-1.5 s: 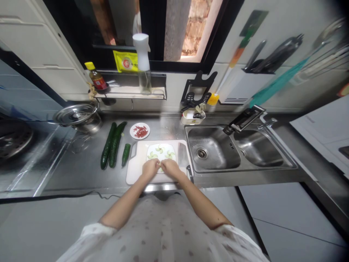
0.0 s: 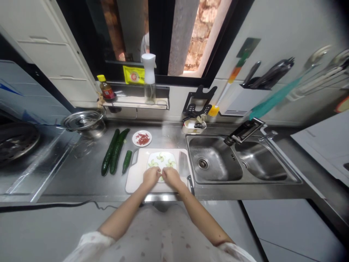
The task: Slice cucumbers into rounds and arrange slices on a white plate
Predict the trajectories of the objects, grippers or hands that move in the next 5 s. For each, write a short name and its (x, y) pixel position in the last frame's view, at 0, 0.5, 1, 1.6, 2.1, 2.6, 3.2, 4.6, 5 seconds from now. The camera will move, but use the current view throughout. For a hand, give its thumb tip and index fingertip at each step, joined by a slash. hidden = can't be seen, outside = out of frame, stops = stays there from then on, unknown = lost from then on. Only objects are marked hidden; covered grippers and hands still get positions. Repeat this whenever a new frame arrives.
pinch of red chili pieces: hidden hidden hidden hidden hidden hidden (142, 139) (156, 146) (155, 149)
left hand: (159, 173)/(160, 172) (153, 167)/(154, 166) (144, 156)/(144, 154) (145, 143)/(145, 142) (147, 141)/(146, 141) unknown
right hand: (164, 173)/(163, 174) (167, 171)/(166, 172) (173, 172)/(170, 172) (176, 173)/(173, 174) (175, 171)/(173, 172) (174, 172)/(172, 172) (168, 163)/(166, 163) (158, 146)/(158, 148) (158, 149)/(157, 151)

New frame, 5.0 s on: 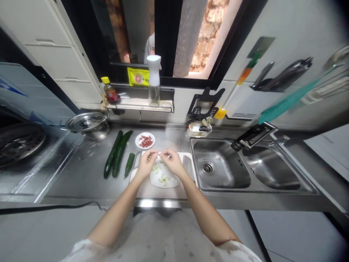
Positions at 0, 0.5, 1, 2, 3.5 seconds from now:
left hand: (156, 154)/(157, 154) (150, 165)/(152, 163) (152, 167)/(154, 165) stops
right hand: (161, 154)/(161, 156) (162, 164)/(160, 166) (159, 167)/(159, 169) stops

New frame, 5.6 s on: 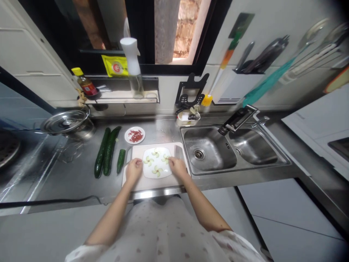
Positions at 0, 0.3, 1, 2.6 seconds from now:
right hand: (171, 161)/(168, 160) (169, 162)/(166, 160) (176, 170)/(175, 165) (170, 173)/(172, 167)

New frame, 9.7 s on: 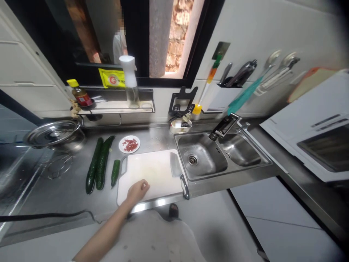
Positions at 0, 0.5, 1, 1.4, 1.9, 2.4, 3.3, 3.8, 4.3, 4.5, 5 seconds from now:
empty white square plate: hidden hidden (221, 189) (190, 166) (165, 150) (156, 144) stops
left hand: (147, 186)/(147, 187) (148, 185)/(147, 188) (154, 182)/(153, 184) (174, 171)/(173, 171) (156, 155)/(156, 155) (147, 147)/(146, 149) (147, 147)/(147, 147) (145, 150)/(146, 149) (144, 151)/(145, 150) (144, 151)/(146, 149) (138, 153)/(137, 150)

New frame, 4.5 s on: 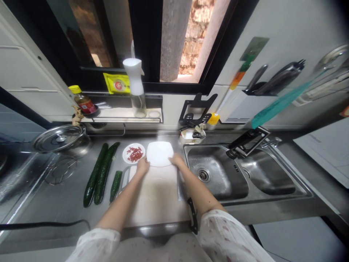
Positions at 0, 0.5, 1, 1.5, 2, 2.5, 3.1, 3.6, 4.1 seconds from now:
short cucumber piece: (116, 185) (116, 185) (116, 180) (116, 181) (135, 188) (147, 192) (148, 190) (146, 195) (149, 194)
black-handled kitchen knife: (185, 194) (185, 194) (185, 190) (185, 191) (184, 191) (184, 191) (185, 193) (182, 194) (162, 188)
left hand: (148, 163)/(149, 161) (140, 167)/(140, 162) (118, 182)/(114, 174) (118, 183)/(114, 175) (134, 194)/(134, 183) (143, 199)/(148, 188) (145, 197)/(147, 187) (143, 203)/(146, 193) (148, 198)/(153, 190)
right hand: (168, 158)/(173, 156) (176, 165)/(178, 161) (189, 198)/(190, 189) (188, 201)/(190, 191) (187, 201)/(189, 192) (187, 201)/(189, 192) (189, 203)/(190, 199) (185, 207)/(184, 201) (168, 202)/(168, 200)

